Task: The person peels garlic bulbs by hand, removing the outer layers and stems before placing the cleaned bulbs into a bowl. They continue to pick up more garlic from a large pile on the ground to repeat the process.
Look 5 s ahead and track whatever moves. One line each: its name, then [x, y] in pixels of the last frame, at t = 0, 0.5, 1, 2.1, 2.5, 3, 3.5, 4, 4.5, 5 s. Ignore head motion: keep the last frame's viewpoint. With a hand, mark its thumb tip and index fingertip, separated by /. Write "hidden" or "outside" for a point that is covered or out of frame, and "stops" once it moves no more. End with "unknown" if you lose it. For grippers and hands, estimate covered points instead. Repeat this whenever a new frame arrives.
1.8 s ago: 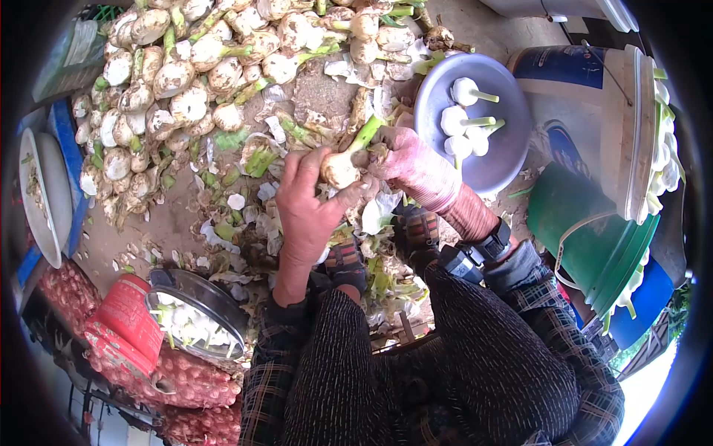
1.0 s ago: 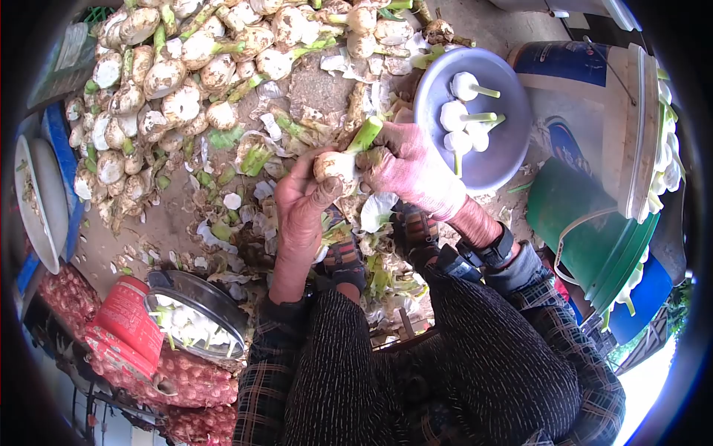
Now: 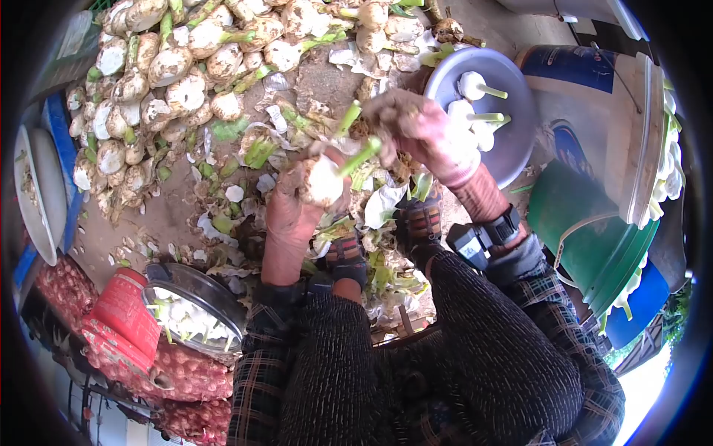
garlic bulb with short green stem: [321, 181] [363, 121] [363, 129] [351, 152] [331, 183] [354, 174] [404, 123] [454, 91] stops
garlic bulb with long thin stem: [227, 106] [227, 106] [227, 106] [227, 106] [227, 106] [227, 106] [227, 106] [236, 101] [362, 152] [357, 158]
left hand: [294, 166]/[331, 150] [337, 159]/[342, 161] [359, 138]/[354, 118] [342, 153]/[344, 128] [313, 161]/[346, 152] [335, 142]/[339, 134] [304, 187]/[303, 161] [251, 114]/[230, 90] [371, 166]/[353, 124] [374, 176]/[349, 140]
right hand: [401, 115]/[362, 112] [407, 117]/[387, 117] [396, 158]/[385, 145] [386, 144]/[375, 137] [363, 163]/[353, 142] [388, 159]/[372, 153] [462, 114]/[438, 114] [486, 147]/[464, 132] [381, 137]/[378, 137] [395, 162]/[391, 172]

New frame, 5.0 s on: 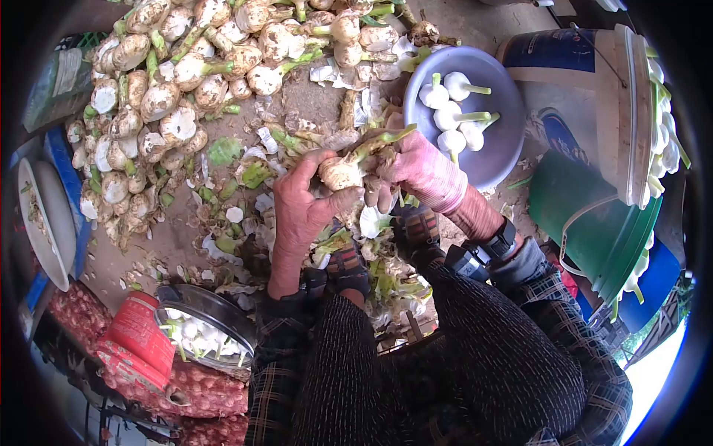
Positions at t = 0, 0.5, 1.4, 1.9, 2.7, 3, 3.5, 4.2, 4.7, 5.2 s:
garlic bulb with long thin stem: [340, 173] [339, 178] [348, 178] [423, 133] [467, 101] stops
garlic bulb with thick green stem: [264, 79] [264, 79] [264, 79] [264, 79] [286, 112] [298, 120] [312, 165] [317, 201] [328, 191] [376, 117]
left hand: [359, 188]/[333, 155] [327, 159]/[336, 145] [317, 147]/[326, 140] [299, 185]/[291, 174] [296, 117]/[280, 104] [315, 130]/[282, 101] [340, 166]/[307, 149] [286, 170]/[320, 163] [325, 165]/[332, 153] [310, 226]/[313, 211]
right hand: [377, 173]/[376, 182] [368, 187]/[371, 177] [381, 165]/[369, 162] [467, 112]/[438, 112] [356, 128]/[349, 128] [336, 109]/[326, 121] [340, 148]/[341, 160] [343, 174]/[336, 155] [361, 172]/[336, 151] [437, 93]/[415, 97]

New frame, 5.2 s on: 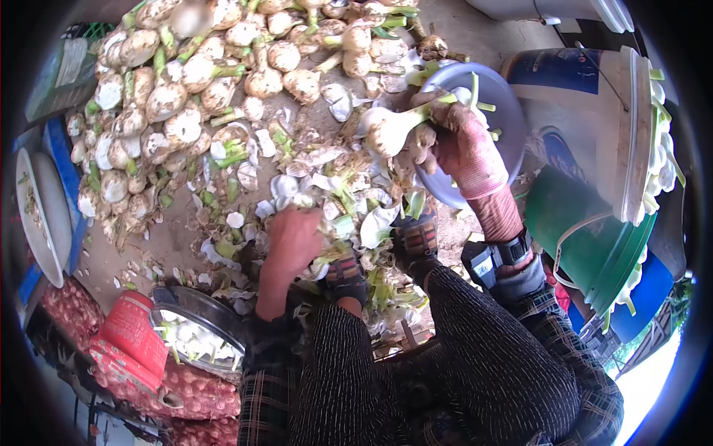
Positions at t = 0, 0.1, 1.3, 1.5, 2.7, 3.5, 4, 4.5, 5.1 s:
garlic bulb with thick green stem: [385, 132] [381, 136] [465, 150] [451, 148] [481, 122] stops
garlic bulb with pale green stem: [302, 85] [302, 85] [302, 85] [302, 85] [326, 116] [359, 186] [324, 184] [342, 196] [419, 115]
left hand: [311, 234]/[315, 220] [318, 228]/[317, 209] [345, 121]/[330, 97] [430, 160]/[413, 130] [329, 133]/[317, 99] [358, 204]/[351, 161] [293, 172]/[321, 159] [330, 167]/[343, 164] [333, 253]/[325, 250]
right hand: [446, 112]/[424, 114] [441, 118]/[420, 115] [524, 138]/[493, 133] [510, 135]/[483, 129] [395, 126]/[374, 127] [397, 178]/[394, 187] [380, 153]/[360, 125] [375, 178]/[368, 180] [471, 99]/[450, 107]

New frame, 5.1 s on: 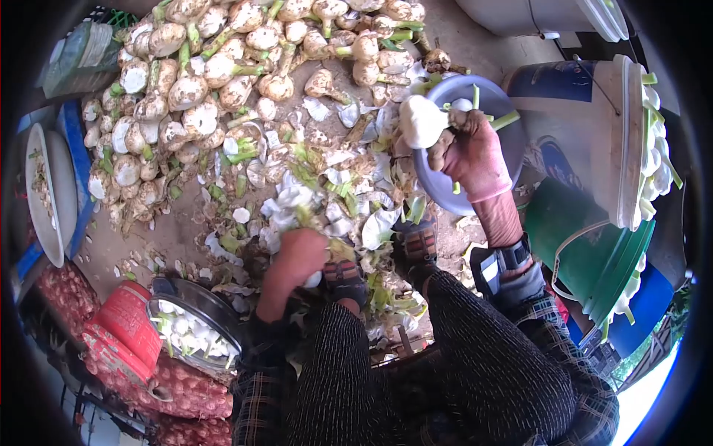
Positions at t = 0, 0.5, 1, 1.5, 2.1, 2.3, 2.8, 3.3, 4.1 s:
garlic bulb with pale green stem: [421, 120] [382, 159] [366, 149] [382, 164] [379, 172] [377, 188] [396, 219] [414, 222] hidden
round garlic bulb with green stem: [187, 93] [187, 93] [187, 93] [187, 93] [187, 93] [187, 93] [258, 137] [362, 193] [330, 189]
left hand: [334, 253]/[326, 249] [365, 163]/[366, 149] [382, 217]/[373, 216] [363, 190]/[351, 161] [299, 184]/[297, 177] [182, 149]/[167, 139] [275, 149]/[239, 119] [364, 216]/[359, 172] [303, 176]/[336, 162]
right hand: [469, 107]/[449, 113] [425, 139]/[379, 148] [410, 133]/[377, 137] [414, 151]/[403, 143] [425, 145]/[405, 134] [419, 142]/[390, 149] [407, 151]/[362, 150] [384, 183]/[385, 191] [375, 172]/[361, 149]

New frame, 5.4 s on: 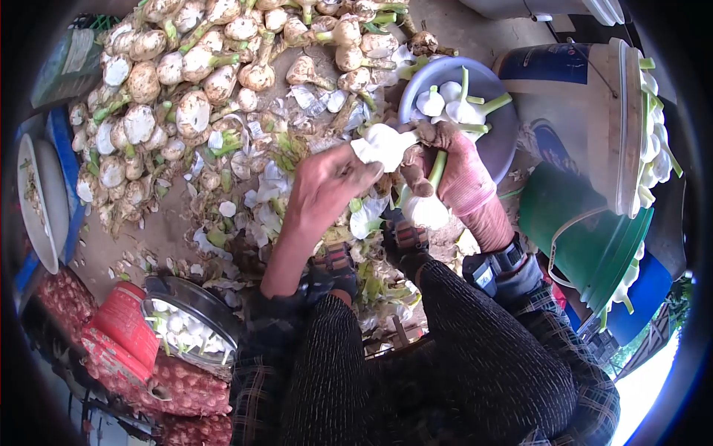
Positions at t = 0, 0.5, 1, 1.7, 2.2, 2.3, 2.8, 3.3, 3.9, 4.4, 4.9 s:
garlic bulb with pale green stem: [426, 210] [434, 208] [461, 211] [370, 238] [383, 220] [383, 220] [385, 213] [387, 206] [401, 203] [412, 200] [361, 226]
round garlic bulb with green stem: [382, 147] [410, 143] [443, 154] [452, 133] stops
small garlic bulb: hidden hidden hidden [280, 166] [327, 166] [323, 168] [316, 194] [310, 177] [311, 187] [312, 197] [300, 181]
left hand: [375, 161]/[367, 158] [340, 190]/[340, 182] [279, 182]/[268, 174] [277, 185]/[271, 143] [329, 185]/[321, 141] [334, 185]/[322, 146] [294, 180]/[314, 165] [294, 170]/[303, 151] [320, 207]/[321, 199] [287, 207]/[282, 193] [277, 198]/[279, 187]
right hand: [438, 123]/[414, 135] [444, 129]/[426, 136] [486, 148]/[455, 143] [349, 161]/[323, 175] [356, 188]/[354, 171] [356, 194]/[350, 176] [352, 197]/[346, 192] [343, 177]/[336, 167] [347, 198]/[348, 180] [391, 134]/[385, 143] [314, 202]/[318, 144]

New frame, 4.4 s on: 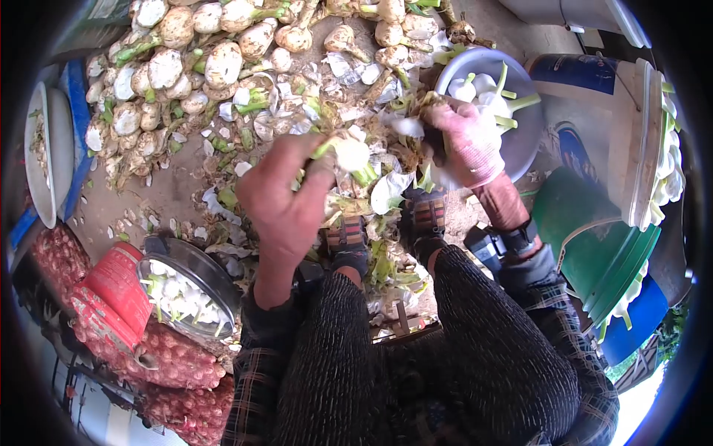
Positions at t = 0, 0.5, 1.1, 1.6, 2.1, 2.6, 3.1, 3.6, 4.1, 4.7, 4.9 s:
garlic bulb with pale green stem: [443, 176] [393, 193] [375, 212] [374, 215] [369, 223] [367, 229] [398, 191] [387, 197] [401, 197] [397, 188] [395, 172]
small garlic bulb: [350, 153] [336, 138] [320, 173] [335, 155] [325, 165] [298, 178] hidden hidden hidden hidden hidden
large dirty garlic bulb: [223, 65] [223, 65] [223, 65] [223, 65] [223, 65] [223, 65] [223, 65] [245, 100] [341, 142] [336, 125] [335, 100]
left hand: [321, 161]/[319, 144] [309, 152]/[313, 141] [303, 176]/[311, 173] [295, 178]/[297, 166] [312, 176]/[303, 181] [310, 193]/[300, 162] [162, 248]/[146, 251] [253, 108]/[230, 78] [347, 159]/[347, 106] [353, 154]/[330, 80] [373, 111]/[306, 43]
right hand: [431, 107]/[423, 116] [349, 161]/[355, 107] [337, 188]/[324, 143] [359, 141]/[333, 157] [347, 155]/[332, 166] [349, 199]/[324, 165] [361, 153]/[355, 141] [367, 168]/[346, 138] [381, 161]/[369, 115] [375, 154]/[381, 123] [382, 125]/[387, 113]

